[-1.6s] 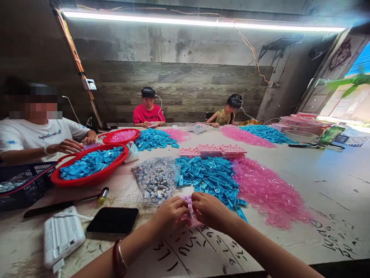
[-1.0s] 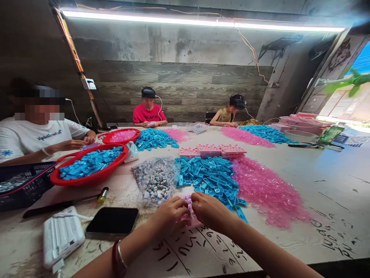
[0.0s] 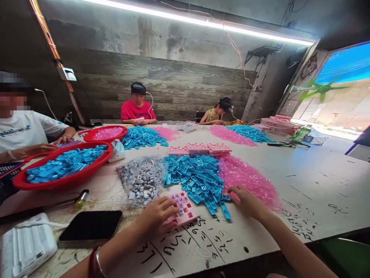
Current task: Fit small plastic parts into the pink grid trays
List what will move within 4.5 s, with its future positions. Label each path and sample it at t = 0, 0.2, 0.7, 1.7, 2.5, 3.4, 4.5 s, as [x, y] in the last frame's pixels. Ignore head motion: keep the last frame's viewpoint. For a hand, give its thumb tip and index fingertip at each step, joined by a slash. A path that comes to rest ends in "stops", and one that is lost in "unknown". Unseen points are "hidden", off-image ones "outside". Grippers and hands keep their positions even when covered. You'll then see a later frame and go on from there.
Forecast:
handful of small pink plastic parts: [231, 192] [230, 191] [216, 197] [181, 210] [188, 208] [189, 207] hidden
left hand: [176, 223]/[181, 213] [176, 222]/[182, 212] [177, 217]/[181, 213] [177, 217]/[175, 210] [176, 217]/[177, 216] [179, 214]/[179, 215] [178, 217]/[177, 212]
right hand: [231, 196]/[228, 194] [230, 191]/[228, 194] [179, 216]/[179, 222] [178, 214]/[175, 211] [187, 211]/[182, 207] [186, 210]/[184, 205] [178, 215]/[174, 211]

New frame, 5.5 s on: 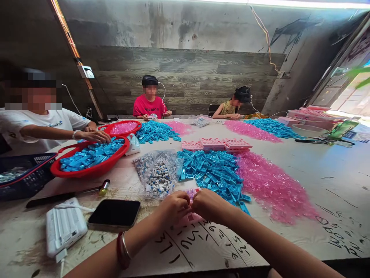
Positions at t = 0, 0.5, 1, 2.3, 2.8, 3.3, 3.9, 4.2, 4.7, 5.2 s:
left hand: [194, 207]/[190, 213] [192, 207]/[192, 211] [192, 208]/[191, 212] [195, 213]/[198, 211] [198, 213]/[198, 210] [193, 211]/[194, 212] [194, 210]/[194, 213] [194, 209]/[194, 212] [193, 209]/[195, 211] [193, 210]/[192, 214]
right hand: [196, 205]/[197, 213] [195, 207]/[192, 210] [196, 208]/[196, 213] [210, 207]/[203, 208] [200, 207]/[198, 210] [199, 204]/[195, 207] [200, 206]/[193, 206] [197, 205]/[191, 207] [205, 202]/[195, 199] [203, 206]/[196, 205]

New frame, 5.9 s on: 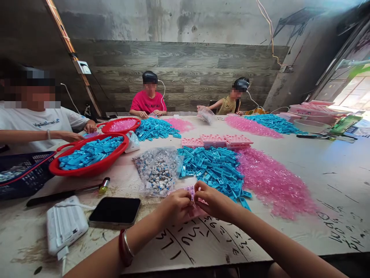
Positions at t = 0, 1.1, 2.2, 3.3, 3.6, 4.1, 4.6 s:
right hand: [197, 202]/[194, 205] [198, 202]/[196, 204] [199, 205]/[192, 205] [196, 205]/[196, 207] [198, 204]/[197, 209] [196, 205]/[197, 209] [196, 204]/[200, 213]

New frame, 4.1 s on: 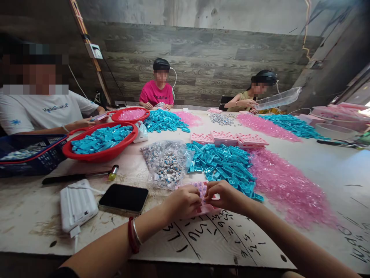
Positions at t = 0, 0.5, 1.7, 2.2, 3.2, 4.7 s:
right hand: [205, 202]/[206, 206] [204, 201]/[208, 210] [210, 200]/[215, 210] [204, 201]/[207, 206] [197, 205]/[206, 198] [200, 202]/[206, 198]

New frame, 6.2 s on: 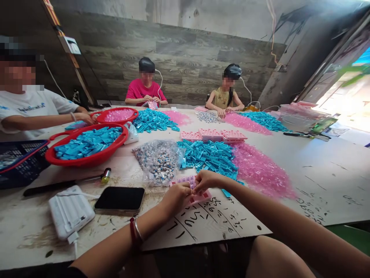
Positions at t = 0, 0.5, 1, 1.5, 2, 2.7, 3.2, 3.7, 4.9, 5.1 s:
left hand: [193, 194]/[193, 200] [192, 192]/[191, 199] [192, 194]/[191, 193] [195, 197]/[193, 194] [193, 197]/[191, 192] [195, 197]/[191, 193] [194, 195]/[196, 190] [194, 190]/[193, 195] [191, 190]/[189, 195] [191, 191]/[190, 193]
right hand: [191, 197]/[199, 188] [190, 195]/[197, 186] [196, 195]/[196, 190] [193, 194]/[191, 195] [194, 191]/[192, 192] [193, 192]/[191, 195] [193, 190]/[193, 196] [193, 190]/[194, 197] [194, 186]/[197, 187] [192, 189]/[198, 189]

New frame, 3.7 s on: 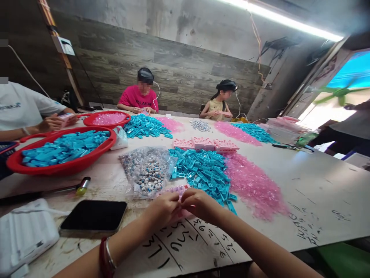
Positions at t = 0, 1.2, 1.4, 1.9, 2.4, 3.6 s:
left hand: [184, 207]/[182, 212] [180, 207]/[178, 212] [180, 207]/[179, 210] [183, 206]/[179, 212] [180, 207]/[179, 215] [152, 179]/[159, 175]
right hand: [182, 206]/[183, 214] [184, 201]/[187, 203] [182, 205]/[188, 205] [180, 205]/[187, 202] [179, 207]/[186, 202] [232, 176]/[217, 178]

